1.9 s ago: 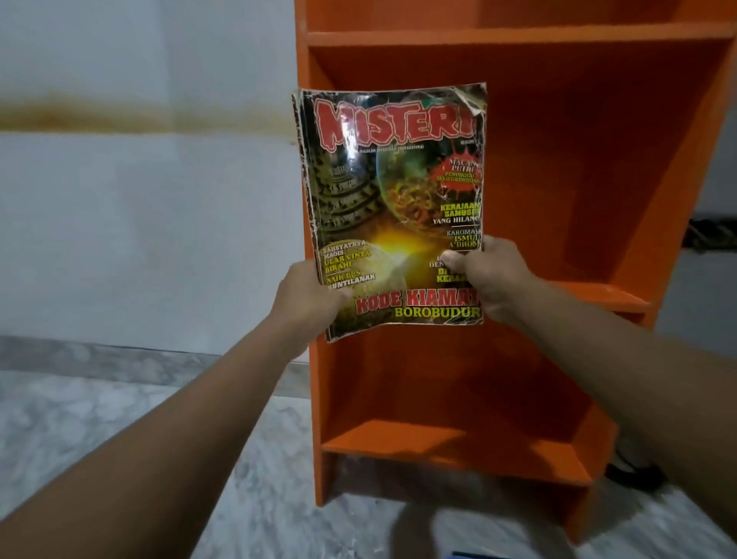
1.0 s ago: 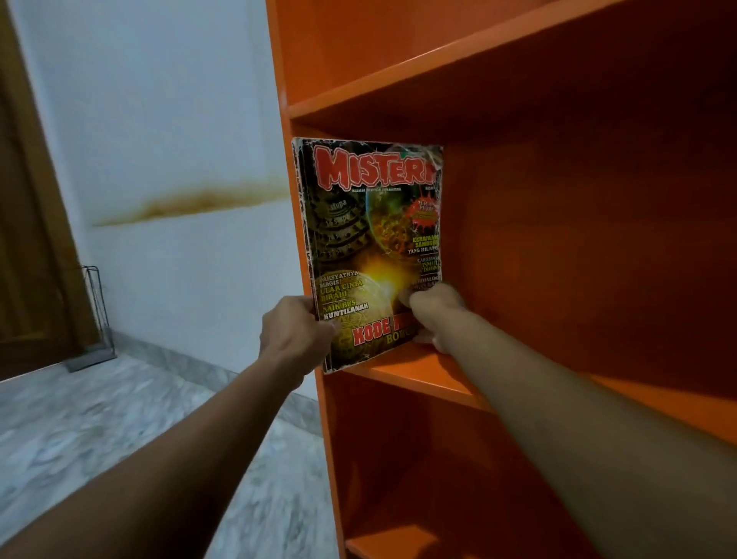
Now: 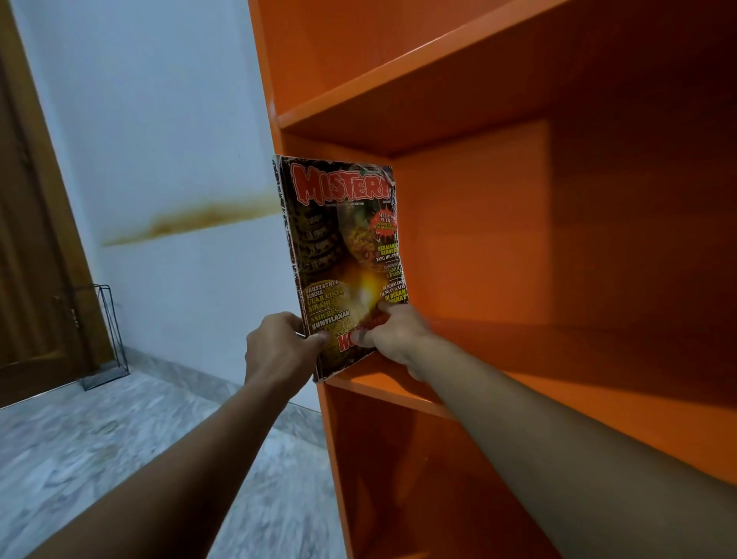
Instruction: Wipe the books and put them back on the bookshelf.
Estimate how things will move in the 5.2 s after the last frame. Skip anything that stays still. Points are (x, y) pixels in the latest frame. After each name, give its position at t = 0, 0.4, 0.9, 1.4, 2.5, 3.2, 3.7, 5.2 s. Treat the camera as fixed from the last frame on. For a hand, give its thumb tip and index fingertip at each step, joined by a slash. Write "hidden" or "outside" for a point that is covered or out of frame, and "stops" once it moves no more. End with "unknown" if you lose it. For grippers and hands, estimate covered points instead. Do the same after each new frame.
Misteri magazine: (343, 263) (332, 265) (208, 487) stops
left hand: (329, 330)/(315, 331) (334, 405)/(304, 409) (382, 513)/(378, 468) outside outside outside outside (395, 531)/(448, 545)
right hand: (349, 334)/(378, 303) (350, 355)/(382, 317) (400, 421)/(428, 398) outside unknown

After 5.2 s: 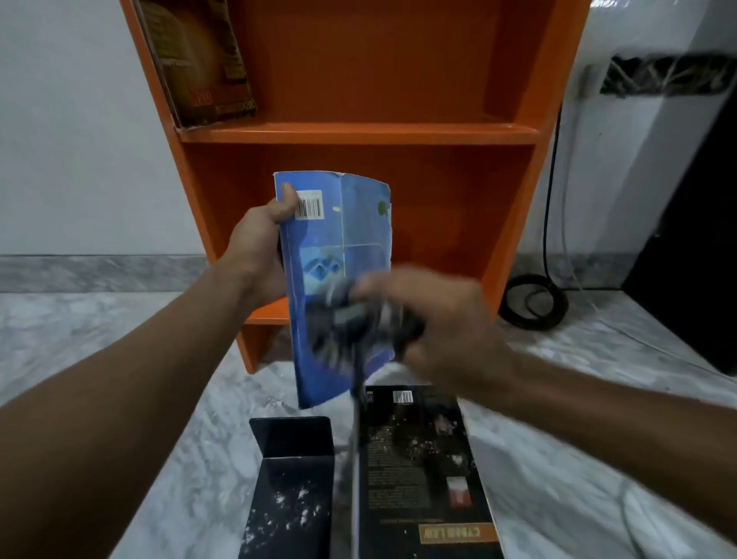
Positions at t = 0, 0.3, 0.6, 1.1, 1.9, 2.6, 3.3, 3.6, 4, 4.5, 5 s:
blue math textbook: (337, 282) (374, 288) (328, 271) (369, 279) (379, 293) (366, 279) (374, 250) (409, 265) (376, 287) (384, 278) (383, 249)
gray plaid cloth: (355, 328) (354, 288) (383, 328) (398, 245) (479, 137) (389, 344) (395, 440) (399, 192) (395, 248) (387, 273) (407, 497)
left hand: (296, 183)/(327, 201) (324, 180)/(356, 200) (302, 174)/(322, 189) (377, 150)/(373, 171) (315, 203)/(333, 209) (319, 187)/(343, 195) (317, 167)/(350, 186) (345, 163)/(379, 185) (318, 178)/(349, 190) (331, 178)/(357, 197) (322, 171)/(348, 190)
right hand: (381, 320)/(352, 282) (373, 312)/(333, 285) (411, 337)/(388, 266) (387, 298)/(390, 227) (464, 186)/(466, 116) (423, 370)/(364, 316) (415, 425)/(364, 392) (432, 230)/(398, 170) (410, 258)/(394, 213) (400, 271)/(390, 238) (425, 467)/(378, 453)

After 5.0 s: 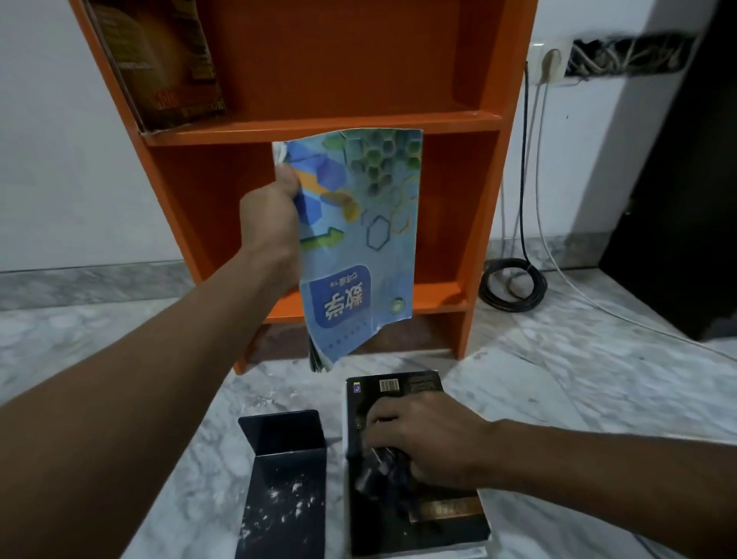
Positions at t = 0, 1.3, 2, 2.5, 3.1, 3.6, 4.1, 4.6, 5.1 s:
blue math textbook: (351, 240) (321, 196) (226, 17) outside outside outside outside outside (165, 90)
left hand: (289, 167)/(317, 185) (234, 245)/(167, 228) (228, 100)/(224, 89) (172, 93)/(145, 74) (180, 94)/(163, 80) (163, 91)/(148, 83) (145, 94)/(123, 104) (137, 91)/(95, 82) (159, 95)/(161, 118)
right hand: (409, 448)/(364, 439) (394, 174)/(391, 162) (322, 149)/(335, 145) (259, 54)/(267, 47) (265, 75)/(265, 66) (201, 87)/(219, 72) (187, 92)/(204, 70) (186, 94)/(198, 73) (212, 111)/(226, 103)

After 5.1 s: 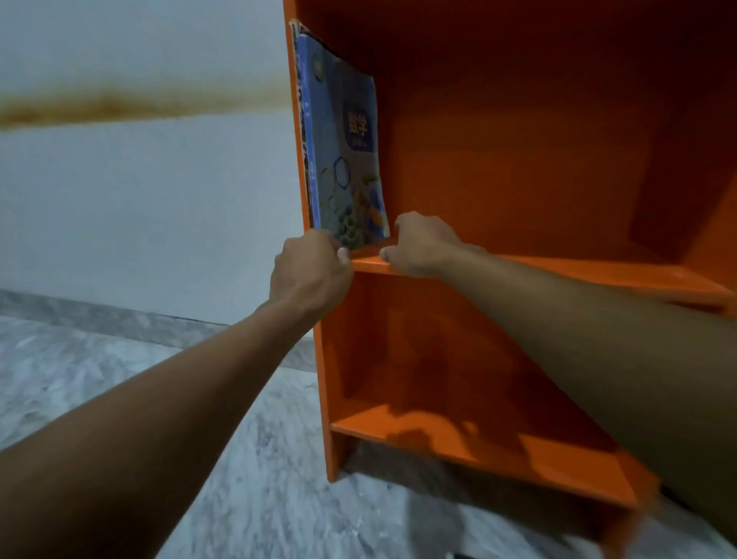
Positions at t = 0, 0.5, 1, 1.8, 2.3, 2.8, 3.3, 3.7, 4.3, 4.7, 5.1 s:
gray plaid cloth: outside outside outside outside outside (629, 486) outside outside outside outside (555, 426)
left hand: (343, 239)/(338, 254) (489, 394)/(475, 392) outside outside outside (498, 470)/(526, 503) (470, 425)/(505, 461) (433, 399)/(476, 433) (435, 391)/(496, 438) (455, 390)/(519, 448) (477, 411)/(519, 445)
right hand: (380, 250)/(392, 241) (527, 434)/(544, 403) outside outside outside (675, 534)/(639, 438) outside/(567, 507) outside outside outside (598, 473)/(562, 381)

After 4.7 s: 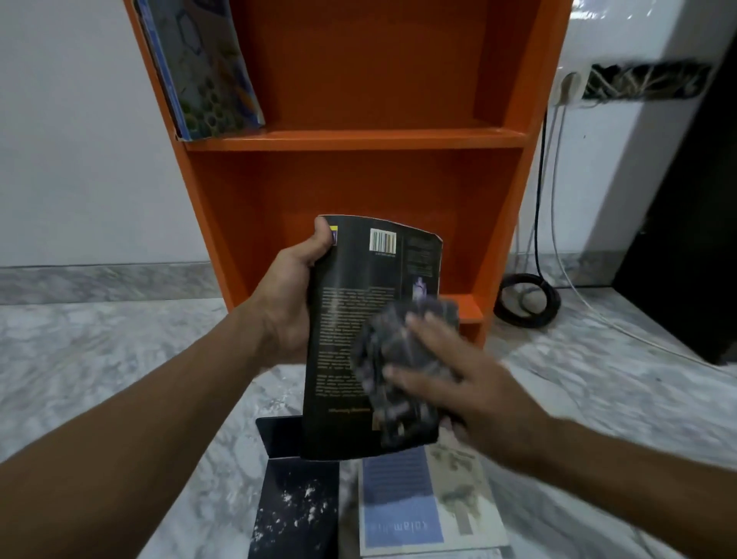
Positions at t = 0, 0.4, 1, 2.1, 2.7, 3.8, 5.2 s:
gray plaid cloth: (403, 367) (402, 218) (382, 242) (442, 270) (440, 365) (402, 357) (403, 492)
black Cyber Law book: (368, 332) (401, 341) (394, 324) (377, 299) (347, 278) (408, 282) (382, 285)
left hand: (329, 217)/(382, 249) (351, 236)/(386, 256) (337, 209)/(384, 233) (331, 243)/(349, 266) (293, 217)/(310, 212) (359, 200)/(383, 208) (318, 223)/(340, 236)
right hand: (419, 400)/(385, 365) (432, 247)/(404, 185) (416, 274)/(382, 226) (423, 323)/(433, 260) (463, 398)/(423, 352) (423, 378)/(373, 343) (421, 488)/(402, 468)

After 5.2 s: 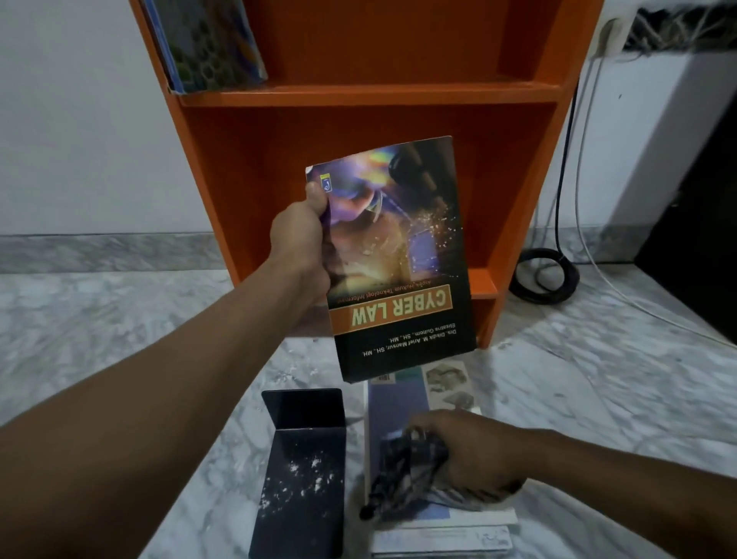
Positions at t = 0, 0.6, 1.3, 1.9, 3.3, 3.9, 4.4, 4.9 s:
gray plaid cloth: (412, 473) (427, 427) stops
black Cyber Law book: (394, 256) (394, 212) (334, 101) outside outside outside outside outside
left hand: (325, 187)/(349, 201) (302, 218)/(319, 209) (329, 168)/(326, 154) (230, 48)/(221, 32) (185, 46)/(169, 51) (178, 18)/(157, 45) (156, 7)/(158, 42) (305, 132)/(295, 161)
right hand: (430, 466)/(410, 445) (452, 256)/(449, 235) (390, 157)/(434, 107) (319, 13)/(332, 3) (234, 37)/(249, 28) (228, 37)/(234, 18) (248, 38)/(259, 19) (347, 108)/(340, 111)

